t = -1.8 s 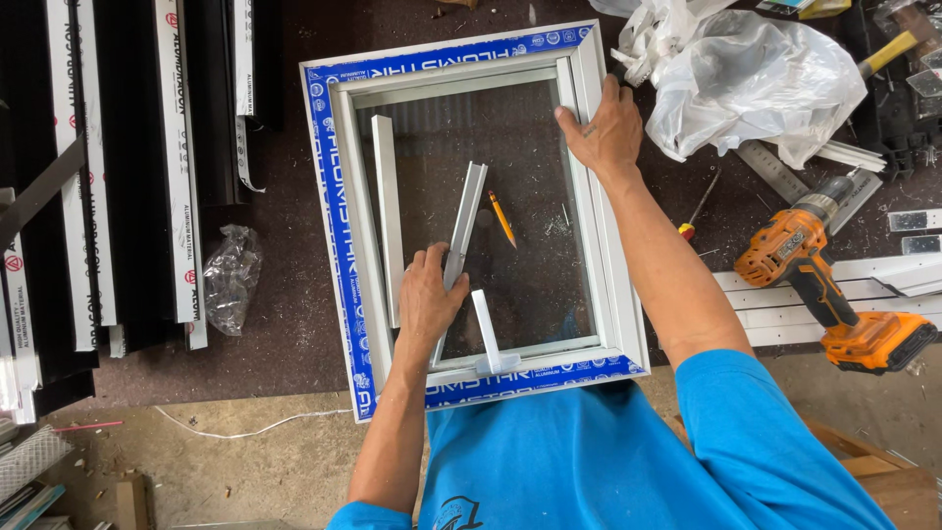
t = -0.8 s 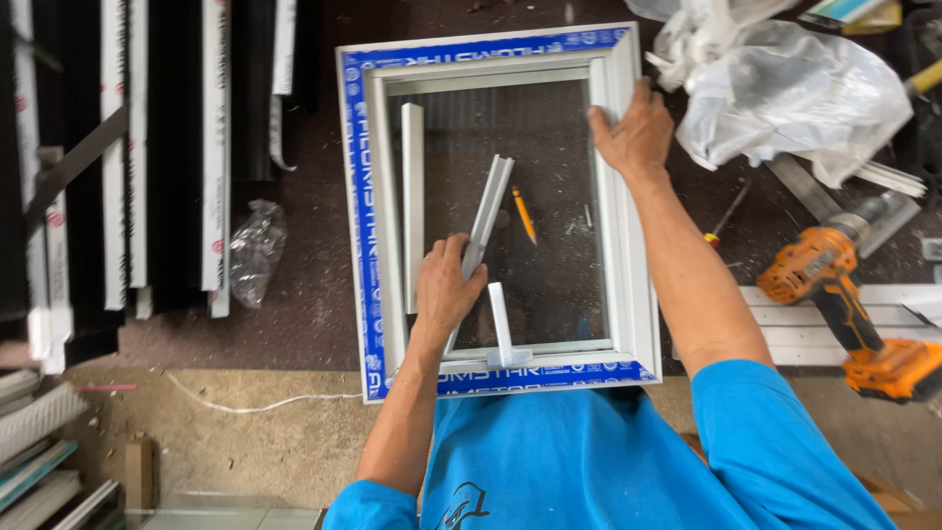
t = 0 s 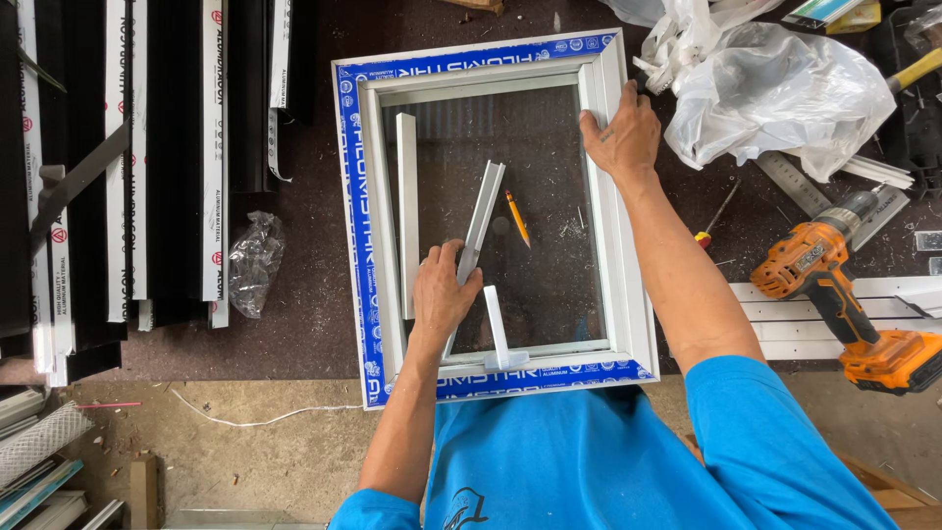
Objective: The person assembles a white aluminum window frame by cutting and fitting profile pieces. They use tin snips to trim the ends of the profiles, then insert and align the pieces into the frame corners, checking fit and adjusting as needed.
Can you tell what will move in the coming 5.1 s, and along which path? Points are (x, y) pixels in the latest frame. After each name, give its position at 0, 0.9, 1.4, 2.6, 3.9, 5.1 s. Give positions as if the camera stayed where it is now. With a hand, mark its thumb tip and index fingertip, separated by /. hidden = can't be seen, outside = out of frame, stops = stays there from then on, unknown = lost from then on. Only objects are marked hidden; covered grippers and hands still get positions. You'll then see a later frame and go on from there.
long white aluminum profile: (603, 206) (582, 206) (566, 170) (455, 232) (879, 412) (772, 347)
short notched aluminum profile: (469, 258) (466, 253) (481, 245) (503, 214) stops
left hand: (476, 272)/(460, 243) (474, 266)/(457, 245) (465, 239)/(454, 221) (426, 221)/(440, 209) (887, 417)/(876, 396) (801, 270)/(773, 256)
right hand: (587, 116)/(636, 82) (555, 187)/(579, 157) (557, 167)/(561, 136) (488, 278)/(484, 253) (830, 384)/(822, 378) (797, 241)/(785, 233)

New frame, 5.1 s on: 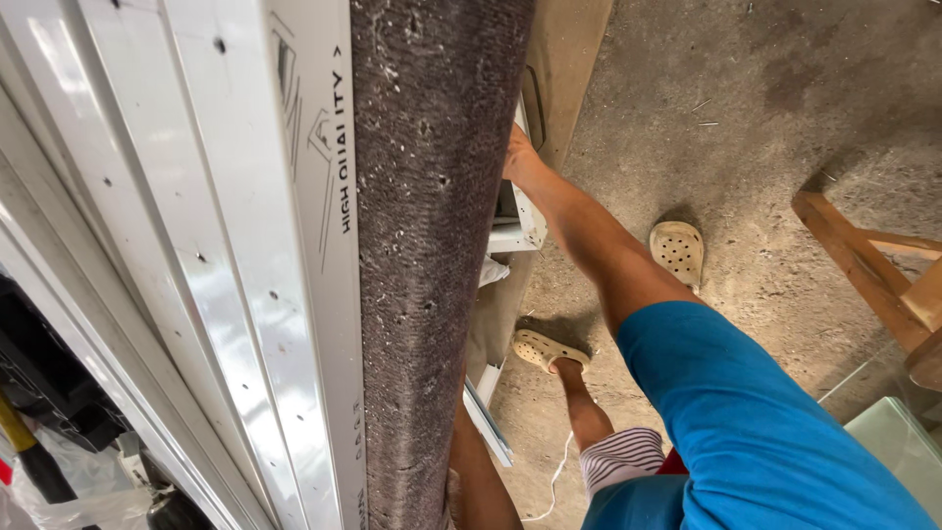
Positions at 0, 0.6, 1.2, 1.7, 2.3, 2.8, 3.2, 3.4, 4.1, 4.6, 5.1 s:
long white aluminum profile: (486, 420) (541, 336) outside outside outside outside outside outside outside outside outside
green-handled tin snips: hidden (595, 262) (660, 493) outside outside outside outside outside outside outside outside
left hand: (432, 296)/(420, 292) (579, 327)/(562, 287) outside outside outside outside outside outside outside outside outside
right hand: (480, 103)/(463, 119) (626, 315)/(653, 270) outside outside outside outside outside outside outside outside outside

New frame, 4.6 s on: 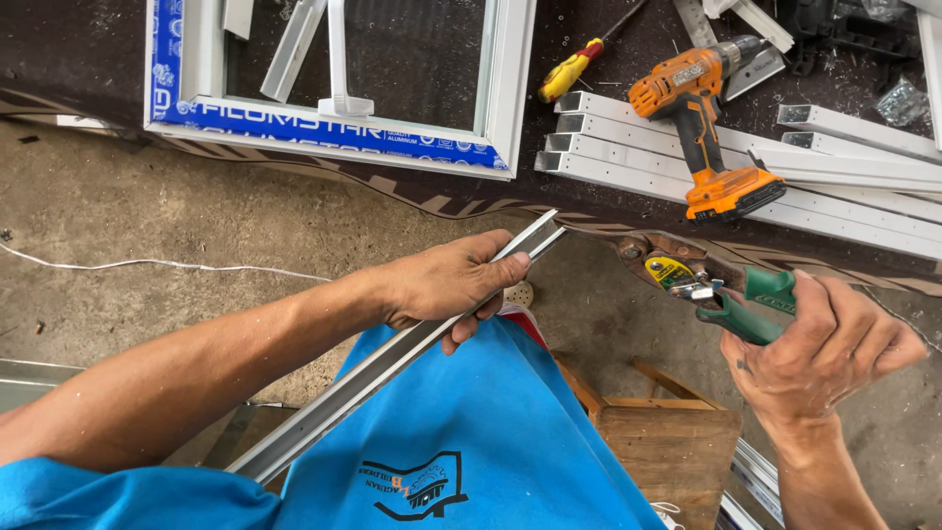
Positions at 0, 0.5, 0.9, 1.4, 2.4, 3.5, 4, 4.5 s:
long white aluminum profile: (400, 350) (401, 348) (399, 342) (391, 326) (425, 270) (484, 215) (474, 221) (486, 216)
green-handled tin snips: (683, 274) (685, 270) (680, 261) (680, 249) (678, 258) (531, 287) (528, 286) (523, 282)
left hand: (525, 255)/(517, 281) (524, 253)/(517, 277) (522, 244)/(517, 269) (519, 250)/(509, 239) (496, 241)/(486, 224) (503, 236)/(496, 187) (494, 236)/(485, 188) (492, 225)/(491, 180)
right hand: (724, 309)/(796, 280) (715, 305)/(791, 277) (726, 329)/(788, 280) (727, 277)/(802, 262) (669, 304)/(712, 276) (508, 348)/(540, 306) (507, 346)/(542, 305) (504, 337)/(527, 316)

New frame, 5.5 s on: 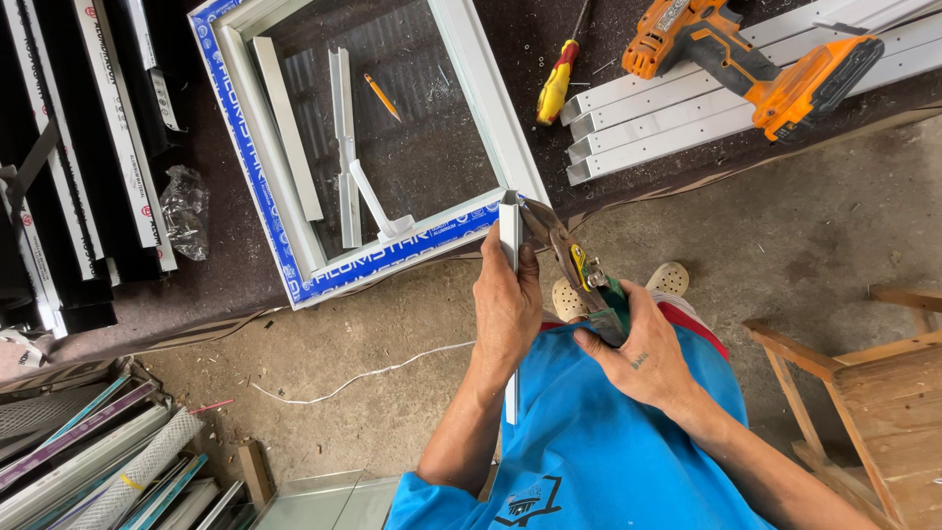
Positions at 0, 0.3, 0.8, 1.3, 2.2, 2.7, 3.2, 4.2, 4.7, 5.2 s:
long white aluminum profile: (511, 287) (514, 287) (524, 252) (518, 321) (569, 287) (567, 288) (571, 265) (584, 283) (749, 264) (773, 269)
green-handled tin snips: (581, 268) (583, 270) (585, 283) (713, 286) (641, 317) (638, 319) (634, 323) (667, 318) (721, 284) (732, 283)
left hand: (529, 250)/(502, 217) (532, 255)/(504, 222) (533, 258)/(510, 224) (530, 265)/(548, 245) (600, 272)/(591, 253) (599, 276)/(590, 251) (590, 276)/(583, 240) (619, 273)/(607, 250) (770, 309)/(763, 221) (784, 294)/(787, 247)
right hand: (576, 336)/(612, 284) (576, 334)/(614, 275) (578, 335)/(591, 325) (679, 341)/(705, 321) (625, 383)/(657, 332) (631, 382)/(655, 341) (636, 381)/(657, 358) (641, 384)/(679, 343) (691, 337)/(755, 334) (713, 351)/(759, 326)

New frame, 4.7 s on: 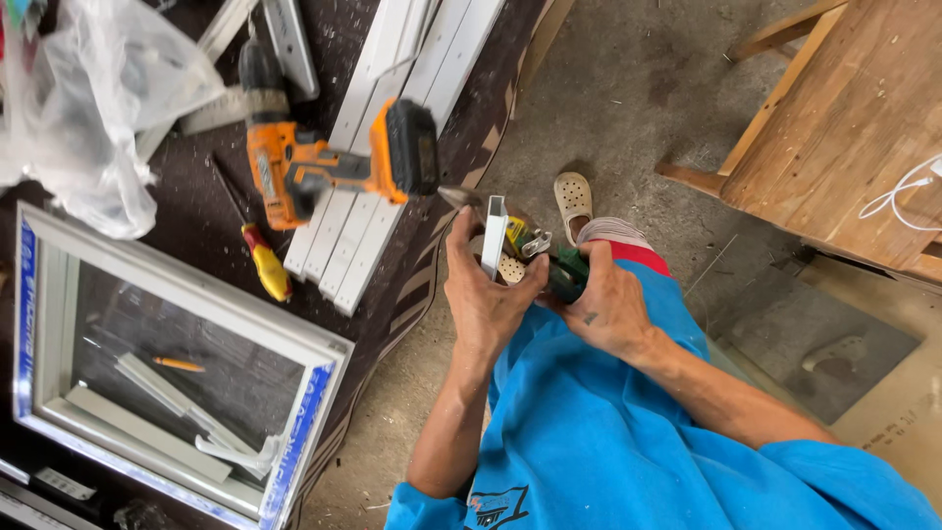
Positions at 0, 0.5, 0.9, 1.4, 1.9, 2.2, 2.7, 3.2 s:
long white aluminum profile: (492, 247) (545, 189) (542, 178) (472, 234) (509, 167) (518, 250) (199, 424) (250, 324)
green-handled tin snips: (523, 238) (551, 201) (554, 191) (585, 176) hidden hidden hidden hidden
left hand: (542, 258)/(468, 209) (577, 192)/(538, 162) (570, 183)/(534, 162) (472, 174)/(433, 160) (520, 168)/(483, 154) (509, 204)/(492, 168) (125, 427)/(129, 411) (214, 283)/(217, 275)
right hand: (540, 298)/(580, 251) (589, 263)/(599, 215) (588, 252)/(596, 204) (583, 215)/(598, 183) (491, 159)/(494, 125) (561, 235)/(546, 213) (346, 435)/(309, 403) (317, 403)/(294, 369)

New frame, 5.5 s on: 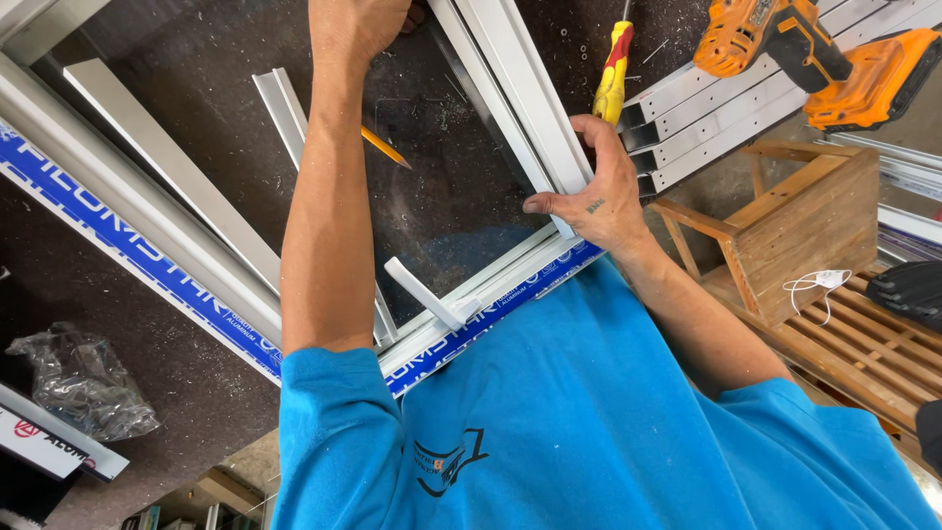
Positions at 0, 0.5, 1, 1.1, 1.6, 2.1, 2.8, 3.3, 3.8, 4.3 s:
long white aluminum profile: (500, 106) (513, 111) (507, 83) (510, 81) (494, 53) (524, 52) (531, 68) stops
short notched aluminum profile: (324, 206) (324, 206) (324, 206) (324, 206) (324, 206) (324, 206) (324, 206) (383, 228) (469, 286) (466, 304)
right hand: (522, 209)/(568, 126) (544, 209)/(590, 128) (540, 198)/(576, 125) (543, 190)/(581, 119) (551, 190)/(577, 127) (568, 188)/(607, 119) (561, 172)/(566, 145) (420, 146)/(385, 154) (536, 238)/(515, 225) (535, 247)/(526, 238)

